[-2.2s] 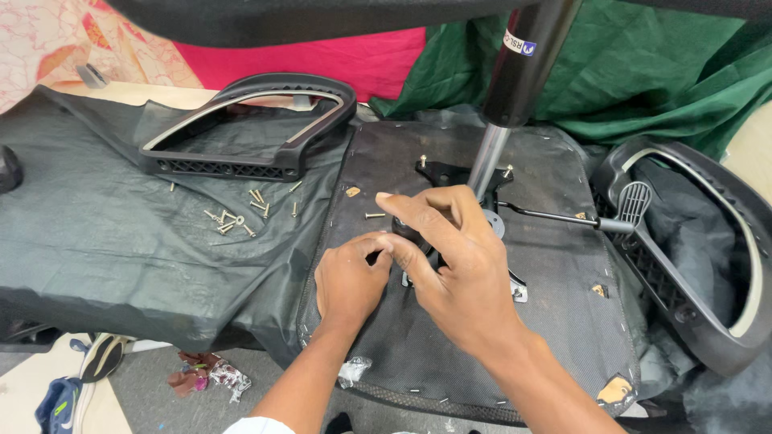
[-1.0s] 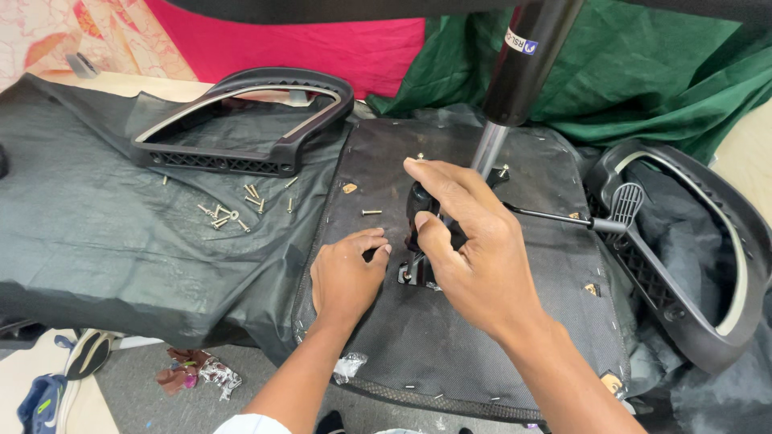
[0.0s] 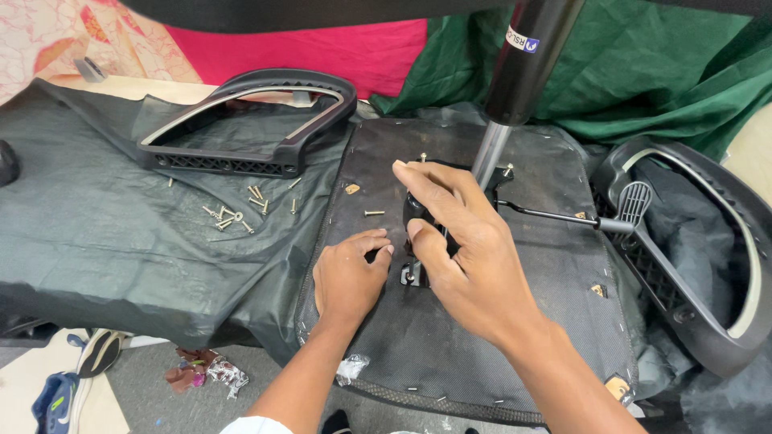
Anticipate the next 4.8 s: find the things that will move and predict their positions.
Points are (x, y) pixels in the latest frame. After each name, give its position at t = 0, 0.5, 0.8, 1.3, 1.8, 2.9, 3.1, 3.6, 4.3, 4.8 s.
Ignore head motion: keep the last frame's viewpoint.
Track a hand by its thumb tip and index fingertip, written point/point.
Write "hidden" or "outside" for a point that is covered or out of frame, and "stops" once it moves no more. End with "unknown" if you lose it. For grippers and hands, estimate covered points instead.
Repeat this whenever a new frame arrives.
black-handled screwdriver: (414, 213) (428, 210) (426, 216) (432, 214) (436, 215) (437, 219) (437, 217) (433, 218) (423, 215) (419, 211)
right hand: (410, 229)/(403, 175) (426, 230)/(422, 172) (409, 230)/(415, 174) (405, 224)/(413, 174) (417, 231)/(426, 178) (431, 204)/(438, 162) (446, 220)/(443, 161) (439, 218)/(428, 159) (414, 227)/(414, 175) (410, 225)/(407, 173)

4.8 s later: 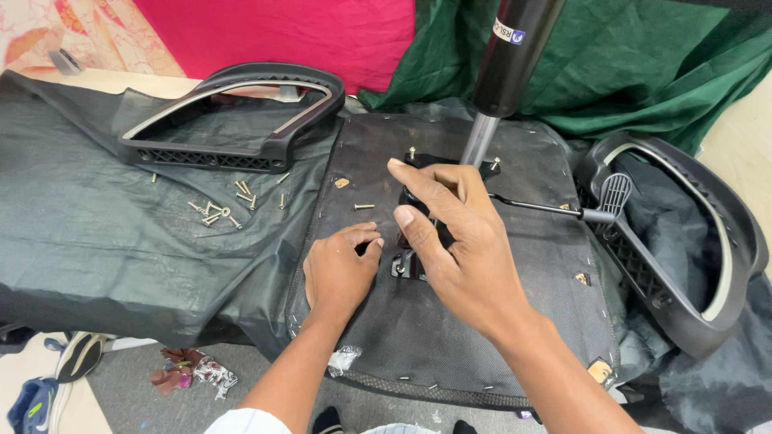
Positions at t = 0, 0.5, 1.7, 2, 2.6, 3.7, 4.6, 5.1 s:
right hand: (400, 217)/(398, 164) (399, 217)/(397, 168) (416, 221)/(404, 174) (396, 222)/(401, 182) (413, 224)/(398, 174) (432, 216)/(423, 160) (416, 219)/(408, 164) (423, 224)/(409, 164)

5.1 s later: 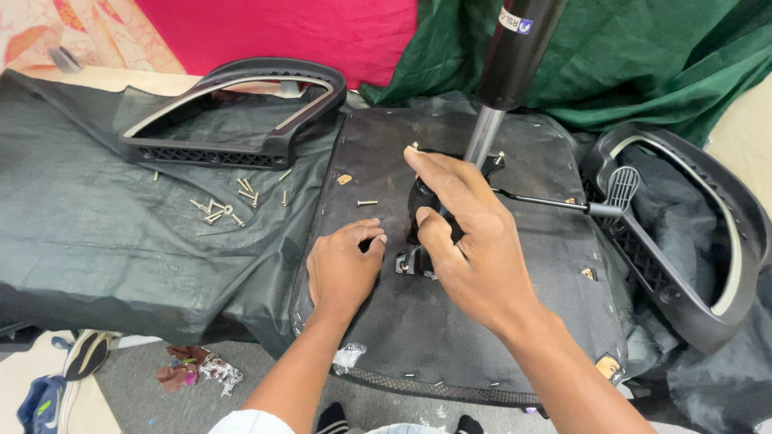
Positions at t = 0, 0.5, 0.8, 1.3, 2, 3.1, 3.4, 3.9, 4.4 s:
left hand: (380, 237)/(380, 231) (381, 236)/(379, 230) (380, 237)/(380, 231) (379, 237)/(379, 231) (379, 237)/(379, 231) (379, 237)/(379, 231) (378, 237)/(379, 230) (391, 263)/(402, 245) (409, 270)/(408, 248)
right hand: (428, 218)/(412, 159) (421, 224)/(411, 161) (405, 210)/(402, 162) (413, 217)/(398, 163) (408, 216)/(406, 165) (413, 204)/(427, 161) (418, 204)/(413, 155) (419, 215)/(412, 165) (421, 216)/(421, 163)

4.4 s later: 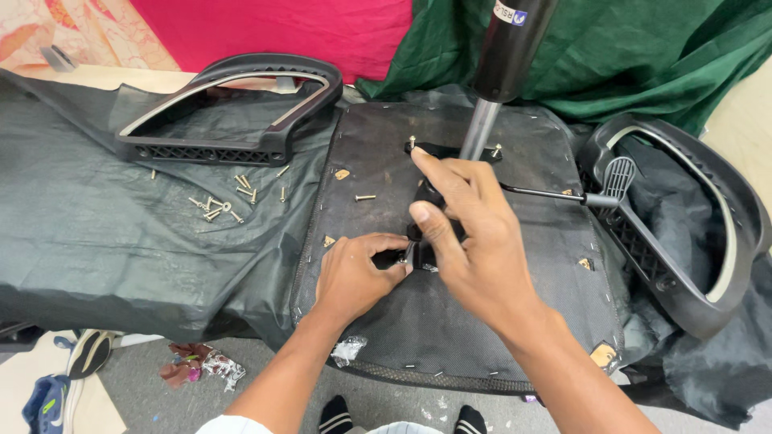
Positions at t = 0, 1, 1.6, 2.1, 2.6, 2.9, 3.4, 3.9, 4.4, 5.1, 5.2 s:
black-handled screwdriver: (425, 199) (589, 205) (590, 206) (590, 213) (579, 209) (580, 200) (576, 202) (571, 207) (560, 207) (574, 197) (575, 197)
silver screw: hidden (513, 259) (521, 261) (523, 263) (520, 263) (541, 260) (537, 259) (525, 262) stops
left hand: (407, 266)/(406, 244) (512, 270)/(502, 254) (522, 271)/(512, 257) (519, 268)/(515, 255) (519, 279)/(506, 252) (518, 279)/(505, 248) (528, 307)/(510, 250) (511, 297)/(501, 250) (453, 275)/(445, 247) (433, 270)/(434, 266) (434, 270)/(435, 266)
right hand: (418, 211)/(418, 158) (582, 212)/(608, 148) (583, 213)/(601, 147) (582, 226)/(592, 156) (553, 211)/(578, 149) (590, 201)/(592, 144) (575, 194)/(594, 149) (564, 197)/(586, 148) (546, 202)/(574, 149) (579, 193)/(598, 128) (579, 192)/(601, 127)

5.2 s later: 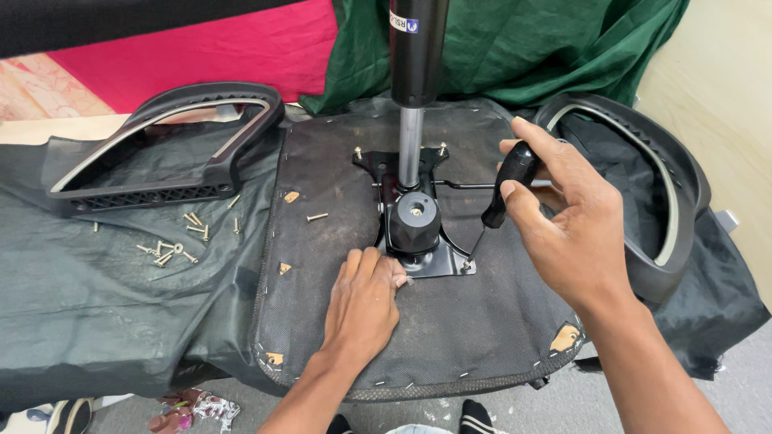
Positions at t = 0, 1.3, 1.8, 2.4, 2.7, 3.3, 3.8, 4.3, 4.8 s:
black-handled screwdriver: (504, 193) (507, 192) (506, 196) (513, 197) (512, 197) (512, 199) (509, 200) (501, 199) (494, 205)
clear plastic scrap: (407, 280) (398, 279) (359, 251) (341, 241) (331, 237) (321, 240) stops
left hand: (396, 280)/(396, 275) (401, 276)/(396, 273) (349, 248)/(347, 234) (343, 254)/(327, 218) (332, 245)/(329, 241) (335, 259)/(332, 254) (356, 259)/(348, 246) (390, 262)/(372, 235) (371, 254)/(372, 239)
right hand: (508, 188)/(516, 122) (517, 179)/(521, 129) (512, 186)/(508, 140) (525, 191)/(518, 139) (522, 192)/(518, 138) (499, 194)/(513, 144) (488, 197)/(514, 140) (485, 189)/(501, 139) (495, 185)/(496, 146)

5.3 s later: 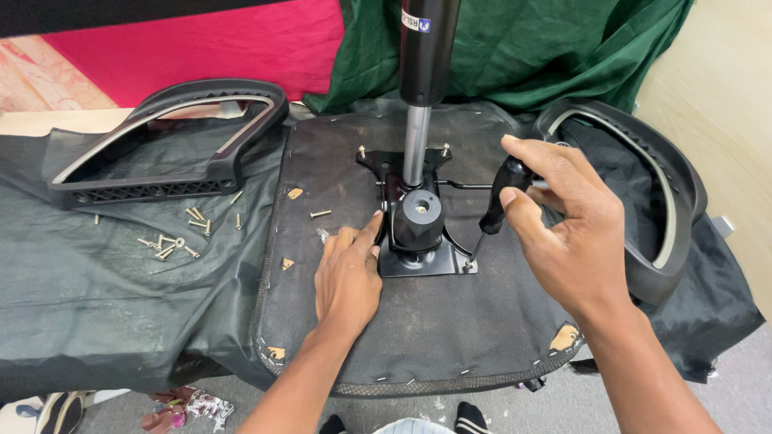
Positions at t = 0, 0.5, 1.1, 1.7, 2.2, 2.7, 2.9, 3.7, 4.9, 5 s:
left hand: (374, 252)/(380, 216) (372, 256)/(387, 219) (379, 250)/(385, 230) (377, 250)/(382, 232) (368, 257)/(377, 237) (338, 247)/(354, 235) (340, 248)/(355, 237) (347, 251)/(360, 240) stops
right hand: (508, 194)/(509, 144) (515, 197)/(524, 135) (521, 185)/(512, 141) (495, 192)/(511, 149) (488, 196)/(505, 151) (497, 195)/(515, 153) (522, 188)/(521, 144) (510, 181)/(514, 143) (508, 188)/(512, 148) (486, 193)/(505, 148)

